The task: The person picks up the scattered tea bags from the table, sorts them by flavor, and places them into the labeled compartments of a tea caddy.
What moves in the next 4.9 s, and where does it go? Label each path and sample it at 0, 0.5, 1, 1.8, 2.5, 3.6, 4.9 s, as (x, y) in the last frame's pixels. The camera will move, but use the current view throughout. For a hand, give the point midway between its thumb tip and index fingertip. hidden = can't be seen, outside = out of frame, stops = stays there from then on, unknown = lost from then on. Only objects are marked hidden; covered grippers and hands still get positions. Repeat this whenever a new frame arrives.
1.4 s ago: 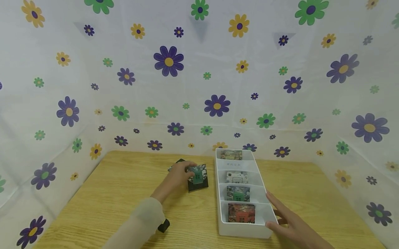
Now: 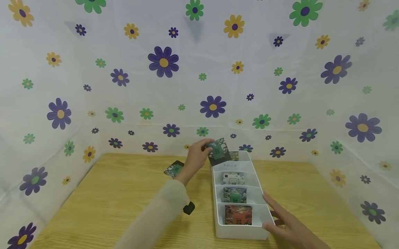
black and teal tea bag packet: (219, 151) (225, 156) (229, 164) stops
left hand: (214, 144) (221, 148) (227, 157) (225, 159) (195, 155) (175, 167) (173, 165)

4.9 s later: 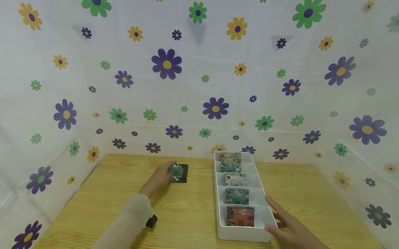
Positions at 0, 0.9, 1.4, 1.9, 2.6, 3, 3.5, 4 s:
black and teal tea bag packet: (178, 173) (179, 160) (201, 152) (218, 152) (229, 162) (230, 166) stops
left hand: (175, 166) (173, 153) (195, 144) (211, 146) (223, 156) (227, 161) stops

